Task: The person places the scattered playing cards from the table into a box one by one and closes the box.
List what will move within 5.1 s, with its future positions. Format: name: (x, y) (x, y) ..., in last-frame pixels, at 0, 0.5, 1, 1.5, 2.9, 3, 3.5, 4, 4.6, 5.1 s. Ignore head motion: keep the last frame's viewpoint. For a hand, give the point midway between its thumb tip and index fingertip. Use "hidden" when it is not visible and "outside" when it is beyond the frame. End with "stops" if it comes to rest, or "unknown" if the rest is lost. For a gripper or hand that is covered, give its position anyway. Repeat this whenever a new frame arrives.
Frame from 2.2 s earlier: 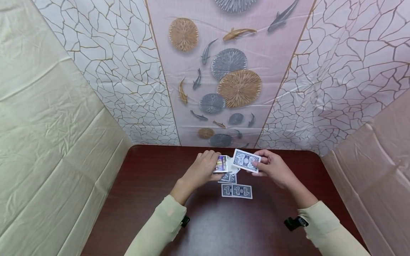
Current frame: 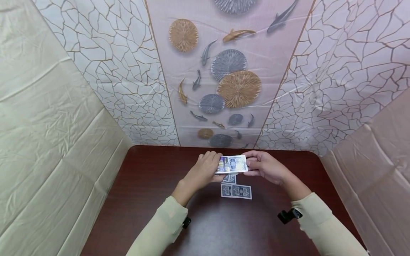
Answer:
right hand: (248, 159) (244, 161) (240, 163) (237, 164) (239, 164) (240, 166) (243, 174) (245, 182) (246, 191) (247, 191)

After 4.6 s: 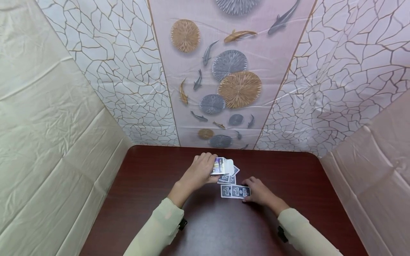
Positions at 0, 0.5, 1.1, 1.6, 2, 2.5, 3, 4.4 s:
blue-backed playing card: (241, 191) (241, 193) (242, 193) (243, 188) (247, 178) (248, 167) (248, 162) (239, 166)
right hand: (246, 191) (247, 192) (249, 189) (250, 186) (255, 177) (256, 167) (256, 162) (247, 164)

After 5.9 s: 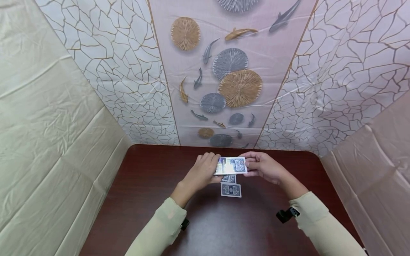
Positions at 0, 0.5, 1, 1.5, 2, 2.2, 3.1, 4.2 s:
right hand: (246, 160) (244, 161) (241, 161) (237, 163) (234, 165) (233, 164) (239, 165) (235, 188)

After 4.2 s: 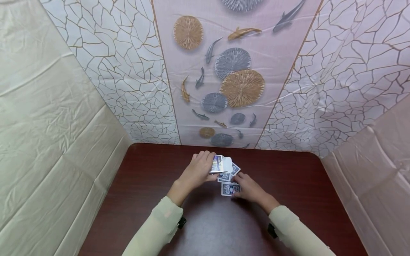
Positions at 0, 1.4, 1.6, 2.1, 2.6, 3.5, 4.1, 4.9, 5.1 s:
blue-backed playing card: (231, 189) (232, 190) (232, 190) (232, 192) (232, 192) (240, 179) (247, 167) (246, 162) (243, 163)
right hand: (236, 188) (237, 190) (238, 189) (239, 191) (238, 189) (246, 179) (253, 167) (252, 162) (250, 162)

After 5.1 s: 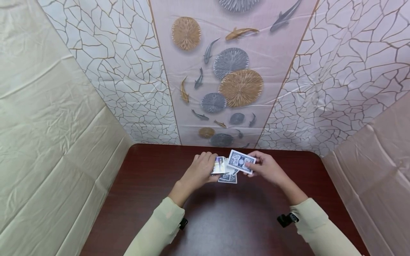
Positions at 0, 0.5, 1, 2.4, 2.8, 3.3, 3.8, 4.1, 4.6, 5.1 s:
blue-backed playing card: (242, 162) (239, 164) (237, 167) (233, 166) (233, 166) (231, 165) (230, 166) stops
right hand: (249, 162) (246, 163) (244, 166) (244, 160) (246, 162) (243, 162) (239, 163) (237, 163) (235, 163) (232, 163)

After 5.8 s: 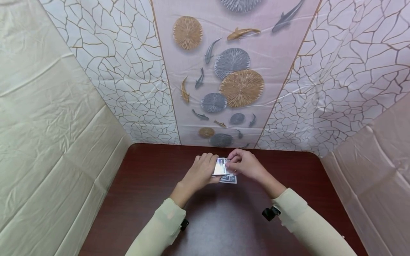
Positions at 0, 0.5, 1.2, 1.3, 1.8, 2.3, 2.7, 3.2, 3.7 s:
playing card box: (218, 166) (214, 166) (204, 165) stops
left hand: (222, 167) (217, 166) (209, 166) stops
right hand: (231, 162) (238, 158) (238, 157) (238, 158) (237, 160) (236, 162) (236, 165) stops

